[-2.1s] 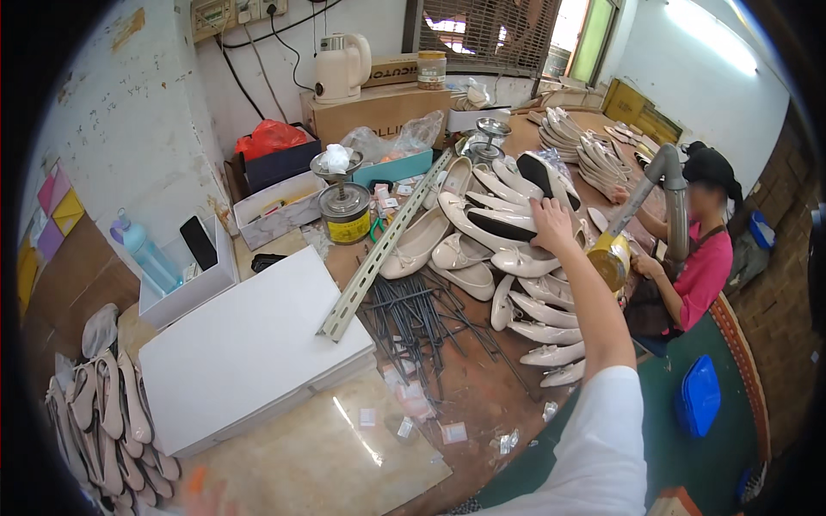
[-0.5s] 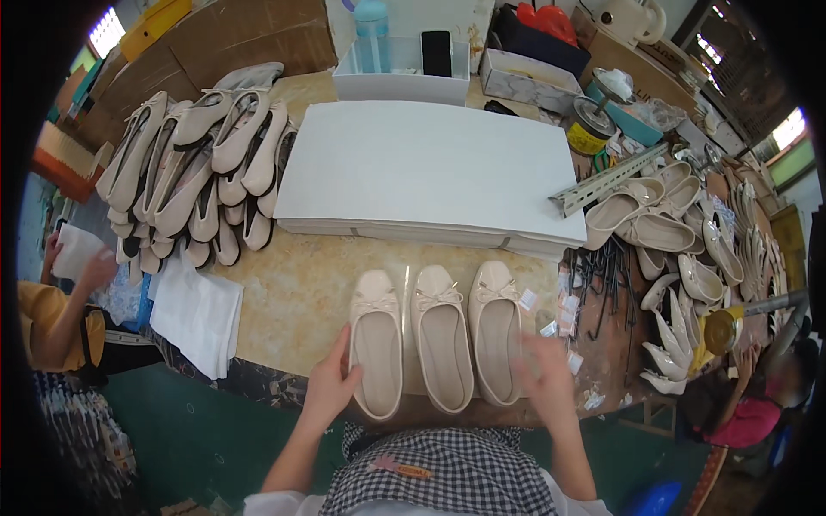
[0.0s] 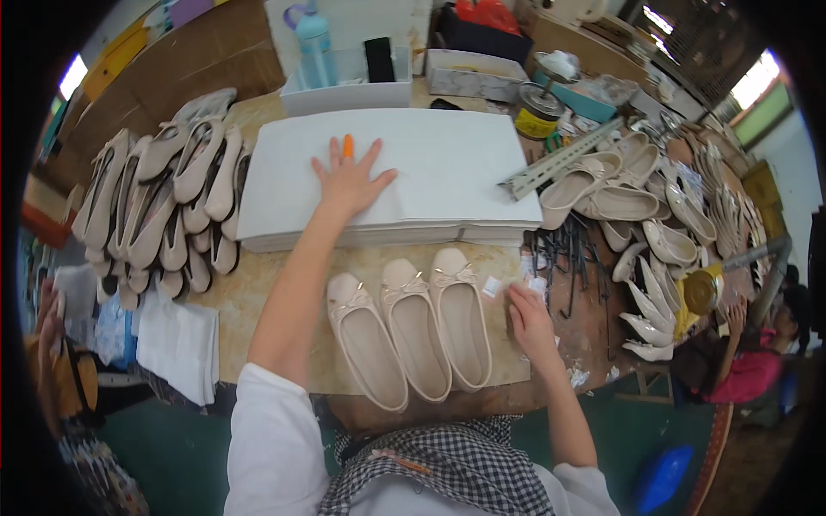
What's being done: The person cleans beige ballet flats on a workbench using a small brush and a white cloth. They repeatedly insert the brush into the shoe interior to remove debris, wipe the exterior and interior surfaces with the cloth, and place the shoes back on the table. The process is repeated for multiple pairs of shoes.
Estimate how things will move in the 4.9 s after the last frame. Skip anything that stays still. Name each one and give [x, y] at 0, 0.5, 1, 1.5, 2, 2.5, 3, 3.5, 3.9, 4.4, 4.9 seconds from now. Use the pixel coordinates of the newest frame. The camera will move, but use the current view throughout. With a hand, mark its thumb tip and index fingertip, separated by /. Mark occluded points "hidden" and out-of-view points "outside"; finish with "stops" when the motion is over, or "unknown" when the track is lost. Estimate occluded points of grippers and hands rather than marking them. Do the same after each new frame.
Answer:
white tissue paper sheet: [387, 168] [468, 380] [466, 334] [454, 285] stops
white tissue paper sheet: hidden [389, 173] [389, 173] [389, 173] [375, 174] [486, 332] [445, 287] [410, 310] [401, 299] stops
white tissue paper sheet: hidden hidden hidden hidden hidden [373, 175] [373, 175] [373, 175] [373, 175] [431, 297] [389, 299]
left hand: [382, 178]/[377, 143] [470, 393]/[472, 376] [488, 390]/[474, 378] [481, 393]/[460, 383] [410, 210]/[406, 173] [485, 421]/[484, 405] [423, 341]/[420, 327] [458, 402]/[440, 397] [411, 203]/[399, 163] [471, 403]/[462, 394] [370, 358]/[372, 350]
right hand: [516, 307]/[513, 288] [471, 357]/[452, 340] [480, 329]/[471, 295] [459, 288]/[467, 254] [497, 328]/[512, 281] [512, 317]/[478, 302] [439, 320]/[439, 272] [418, 314]/[412, 274] [441, 320]/[440, 286] [469, 322]/[460, 299] [392, 332]/[386, 310]

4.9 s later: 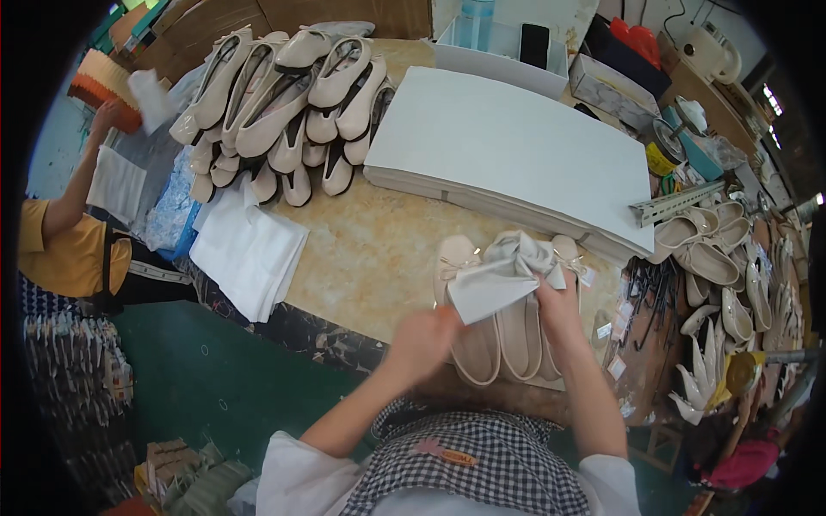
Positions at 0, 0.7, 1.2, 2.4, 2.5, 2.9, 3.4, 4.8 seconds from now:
beige ballet flat with bow: [467, 312] [471, 299] [433, 298] [440, 273] [420, 275] [377, 276] stops
beige ballet flat with bow: [519, 322] [519, 322] [519, 322] [519, 322] [519, 322] [516, 306] [493, 272] [432, 279]
white tissue paper sheet: [512, 279] [512, 279] [512, 279] [512, 279] [512, 279] [512, 279] [502, 242] hidden
white tissue paper sheet: [506, 275] [455, 277] [414, 266] [435, 242] [419, 244] hidden hidden hidden
thin black plastic stick: hidden hidden hidden [489, 277] [423, 285] [370, 281] stops
thin black plastic stick: hidden hidden hidden hidden hidden [660, 304] [598, 312] hidden
left hand: [466, 327]/[466, 320] [475, 369]/[469, 358] [416, 303]/[412, 278] [417, 291]/[428, 283] [402, 292]/[401, 280] [481, 319]/[471, 283] [464, 290]/[475, 288] [449, 305]/[437, 269]
right hand: [500, 308]/[498, 284] [496, 278]/[501, 249] [656, 375]/[661, 376] [492, 318]/[490, 293] [554, 318]/[549, 299] [653, 310]/[655, 318] [605, 365]/[612, 344] [635, 319]/[636, 317]

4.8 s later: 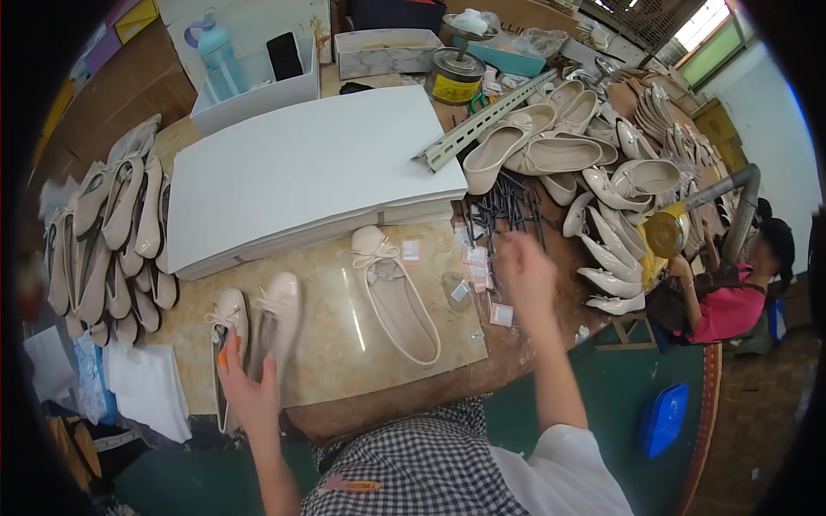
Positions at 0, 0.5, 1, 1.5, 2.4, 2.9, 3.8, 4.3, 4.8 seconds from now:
beige ballet flat with bow: [275, 333] [272, 351] [272, 351] [272, 351] [36, 235] hidden hidden hidden hidden
beige ballet flat with bow: [395, 294] [357, 320] [288, 311] [292, 321] [46, 231] hidden hidden hidden hidden
beige ballet flat with bow: [492, 156] [492, 156] [492, 156] [492, 156] [492, 156] [492, 156] [516, 157] [255, 367] [247, 359]
beige ballet flat with bow: hidden hidden hidden hidden hidden [609, 196] [597, 192] [329, 321] [325, 323]
beige ballet flat with bow: hidden hidden hidden hidden hidden [654, 184] [650, 183] [365, 319] [417, 334]
white tissue paper sheet: [385, 271] [356, 284] [290, 277] hidden hidden hidden hidden hidden hidden
thin black plastic stick: hidden [495, 253] [312, 312] [315, 312] hidden hidden hidden hidden hidden
left hand: [291, 353]/[267, 325] [335, 334]/[364, 322] [290, 330]/[302, 309] [322, 341]/[317, 321] [47, 256]/[43, 249] unknown
right hand: [495, 259]/[497, 256] [497, 297]/[501, 277] [350, 348]/[345, 327] [336, 348]/[329, 320] [443, 331]/[432, 316] [621, 220]/[617, 209] [628, 213]/[628, 204] [363, 356]/[366, 332] [452, 327]/[448, 305]

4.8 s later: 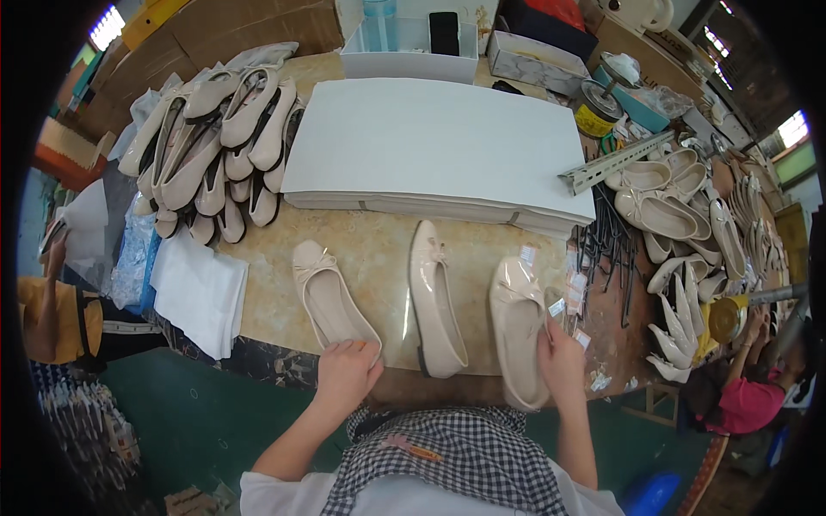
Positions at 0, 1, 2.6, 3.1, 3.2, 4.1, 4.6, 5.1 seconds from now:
beige ballet flat with bow: [333, 304] [396, 303] stops
beige ballet flat with bow: [435, 299] [435, 299] [435, 299] [435, 299] [435, 299] [457, 309] [448, 288] [448, 288]
beige ballet flat with bow: [520, 332] [502, 298] stops
white tissue paper sheet: [436, 142] [439, 165] [499, 273] stops
white tissue paper sheet: hidden hidden [430, 139] [461, 312] [444, 323] [447, 279] [448, 261] [448, 261]
left hand: [376, 364]/[369, 355] [476, 202]/[470, 198] [436, 150]/[432, 126] [448, 302]/[449, 287] [442, 279]/[446, 256] [478, 261]/[455, 252] [436, 152]/[437, 125] [438, 146]/[438, 119]
right hand: [537, 336]/[539, 316] [563, 322]/[571, 292] [534, 315]/[545, 281] [476, 323]/[481, 267] [460, 326]/[468, 263] [459, 265]/[467, 229] [519, 309]/[537, 267] [517, 319]/[534, 273]

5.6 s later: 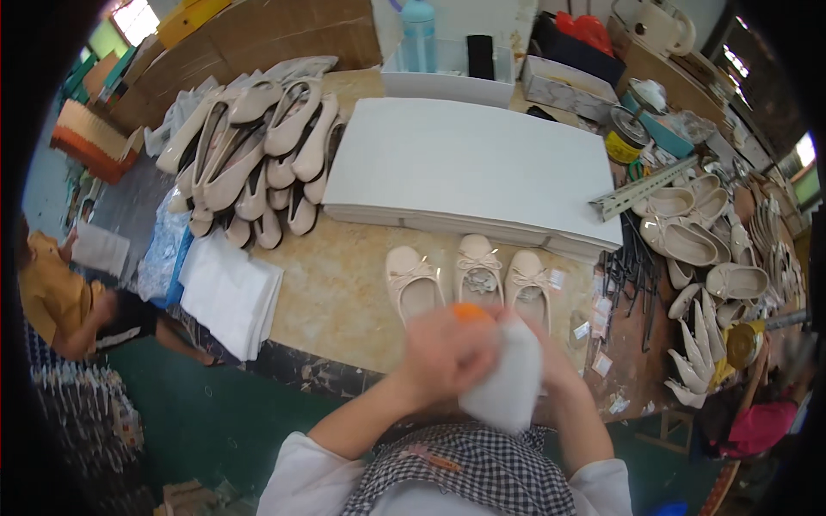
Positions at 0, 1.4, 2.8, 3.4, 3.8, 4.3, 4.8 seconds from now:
beige ballet flat with bow: [416, 294] [464, 314] [431, 285] [332, 296] stops
beige ballet flat with bow: [479, 281] [479, 281] [479, 281] [479, 281] [462, 300] [445, 284] [402, 300]
white tissue paper sheet: [479, 281] [479, 281] [479, 281] [479, 281] [462, 262] [448, 249] hidden
white tissue paper sheet: [503, 374] [487, 290] [432, 244] hidden hidden hidden hidden
thin black plastic stick: hidden hidden [457, 265] [323, 298] stops
thin black plastic stick: hidden hidden hidden [655, 307] [572, 267] [471, 273] [431, 291]
left hand: [483, 335]/[483, 311] [449, 342]/[441, 309] [392, 306]/[421, 284] [423, 316]/[408, 283] [436, 312]/[462, 310] [434, 312]/[436, 290] [432, 326]/[424, 290]
right hand: [499, 324]/[498, 293] [469, 289]/[501, 222] [467, 307]/[471, 276] [650, 319]/[656, 318] [577, 323]/[583, 297] [491, 318]/[488, 286] [644, 295]/[646, 294]

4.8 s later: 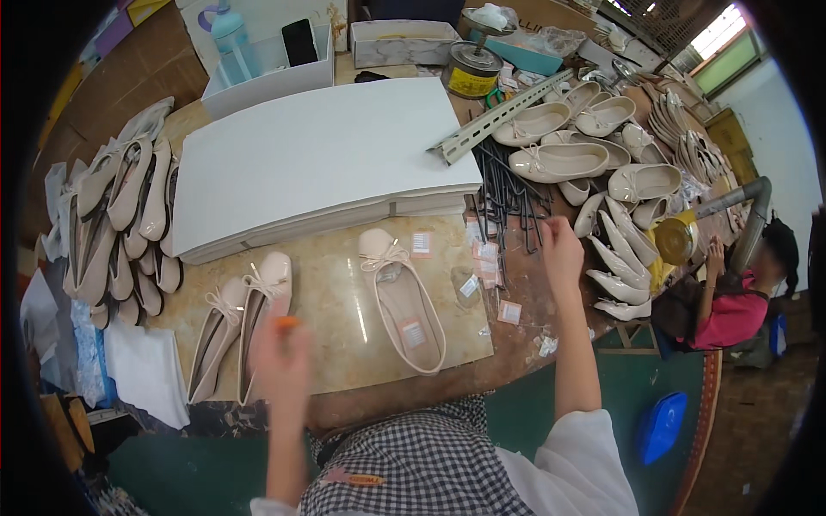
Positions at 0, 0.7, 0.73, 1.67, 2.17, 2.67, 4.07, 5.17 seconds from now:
beige ballet flat with bow: [217, 339] [217, 339] [217, 339] [220, 342] [37, 248] hidden hidden hidden
beige ballet flat with bow: [266, 322] [260, 341] [260, 341] [273, 321] hidden hidden hidden hidden
beige ballet flat with bow: [401, 301] [306, 289] [305, 290] [296, 357] [51, 185] hidden hidden hidden
beige ballet flat with bow: [559, 163] [559, 163] [559, 163] [559, 163] [559, 163] [567, 161] [291, 340] [275, 321]
beige ballet flat with bow: hidden hidden hidden hidden hidden hidden [421, 284] [326, 310]
beige ballet flat with bow: hidden hidden hidden hidden hidden hidden [468, 238] [375, 302]
white tissue paper sheet: [391, 271] [305, 252] [306, 252] hidden hidden hidden hidden hidden
white tissue paper sheet: [320, 161] [320, 161] [320, 161] [320, 161] [320, 161] [320, 161] [320, 161] [385, 314]
thin black plastic stick: [286, 305] [257, 341] [257, 341] [274, 327] hidden hidden hidden hidden
thin black plastic stick: [547, 213] [350, 299] [345, 297] [307, 354] hidden hidden hidden hidden
left hand: [307, 337]/[289, 303] [311, 316]/[321, 299] [312, 317]/[320, 298] [285, 353]/[272, 330] unknown
right hand: [537, 224]/[540, 223] [393, 353]/[382, 318] [385, 350]/[374, 315] [427, 304]/[418, 279] [461, 316]/[450, 300] [583, 182]/[581, 173] [465, 277]/[459, 261] [386, 357]/[386, 290]

